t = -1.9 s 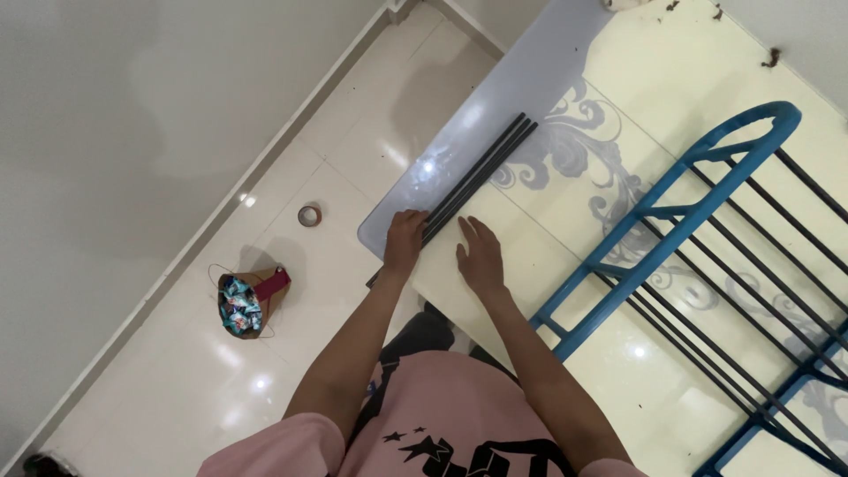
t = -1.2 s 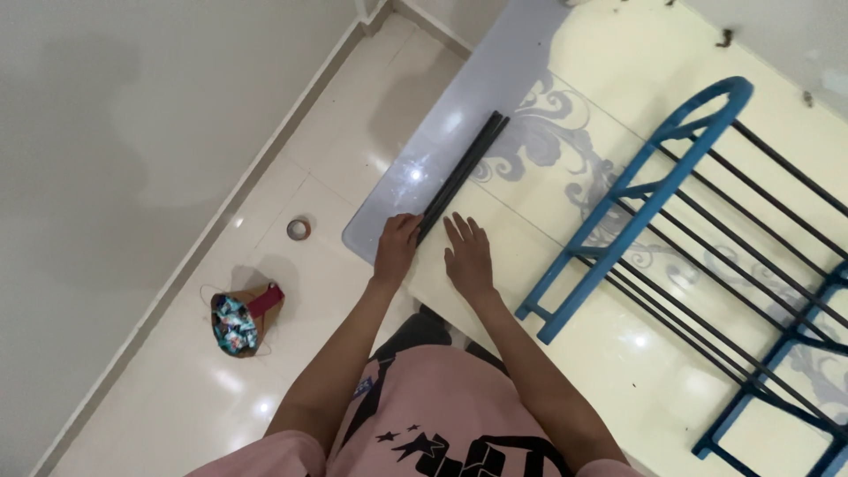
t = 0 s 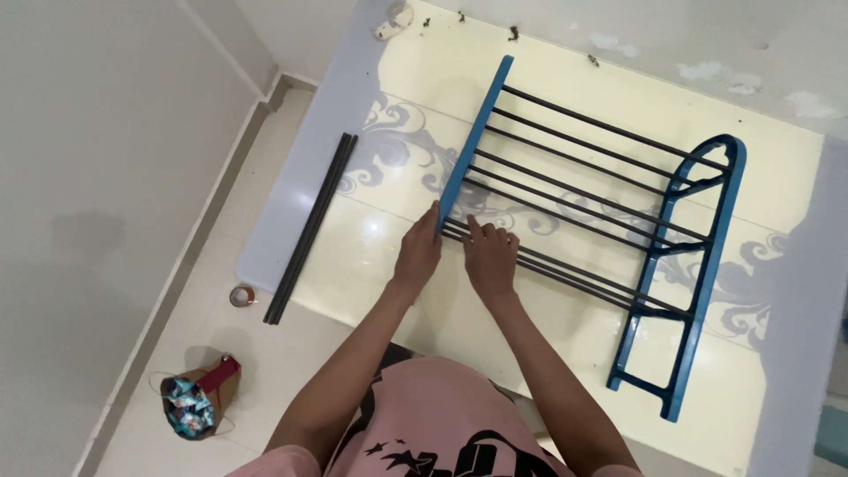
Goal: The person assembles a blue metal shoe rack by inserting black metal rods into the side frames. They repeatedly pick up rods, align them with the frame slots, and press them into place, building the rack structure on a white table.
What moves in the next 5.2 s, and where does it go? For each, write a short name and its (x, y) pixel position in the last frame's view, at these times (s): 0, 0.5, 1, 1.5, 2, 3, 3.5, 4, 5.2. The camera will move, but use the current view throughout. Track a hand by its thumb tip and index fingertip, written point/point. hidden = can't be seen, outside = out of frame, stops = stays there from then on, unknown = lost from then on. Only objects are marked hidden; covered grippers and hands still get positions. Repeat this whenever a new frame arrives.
black metal rod: (567, 266) (575, 285) (577, 287) (578, 284) (578, 285) (577, 287) (575, 283) (565, 286) (528, 284)
blue shoe rack with black rods: (590, 223) (602, 237) (605, 235) (609, 231) (610, 233) (611, 234) (604, 232) (589, 240) (566, 240)
left hand: (436, 234)/(435, 199) (449, 243)/(446, 210) (446, 242)/(448, 207) (449, 242)/(451, 206) (448, 243)/(450, 206) (444, 241)/(446, 207) (442, 244)/(442, 209) (437, 245)/(437, 213) (546, 307)/(566, 294)
right hand: (465, 239)/(471, 215) (460, 237)/(465, 237) (455, 231)/(459, 229) (455, 231)/(460, 227) (455, 232)/(463, 229) (450, 234)/(464, 236) (458, 234)/(464, 229) (474, 249)/(479, 233) (568, 325)/(592, 308)

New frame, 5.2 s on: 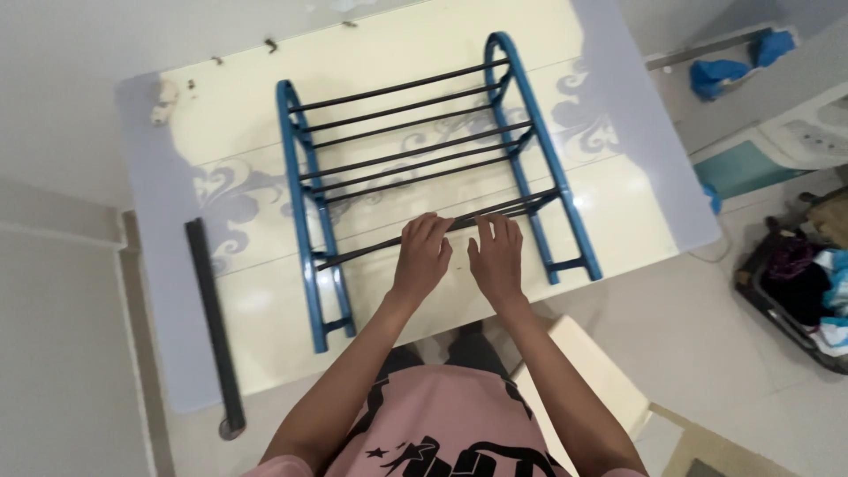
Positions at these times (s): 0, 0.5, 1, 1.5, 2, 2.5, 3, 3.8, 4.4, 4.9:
black metal rod: (437, 231) (442, 230) (441, 226) (446, 226) (434, 216) (407, 219) (344, 247) (233, 320) (174, 366) (183, 358)
blue shoe rack with black rods: (417, 179) (428, 176) stops
left hand: (444, 242)/(450, 221) (540, 204)/(541, 183) (560, 187)/(556, 183) (561, 186)/(553, 187) (552, 189)/(550, 186) (498, 196)/(499, 187) (403, 227)/(402, 217) (260, 302)/(249, 289) (177, 379)/(171, 368) (189, 368)/(183, 361)
right hand: (473, 243)/(478, 216) (567, 200)/(571, 173) (574, 193)/(574, 161) (573, 193)/(575, 160) (572, 187)/(569, 168) (532, 186)/(529, 173) (458, 200)/(452, 192) (275, 280)/(265, 274) (216, 327)/(194, 314) (211, 353)/(188, 336)

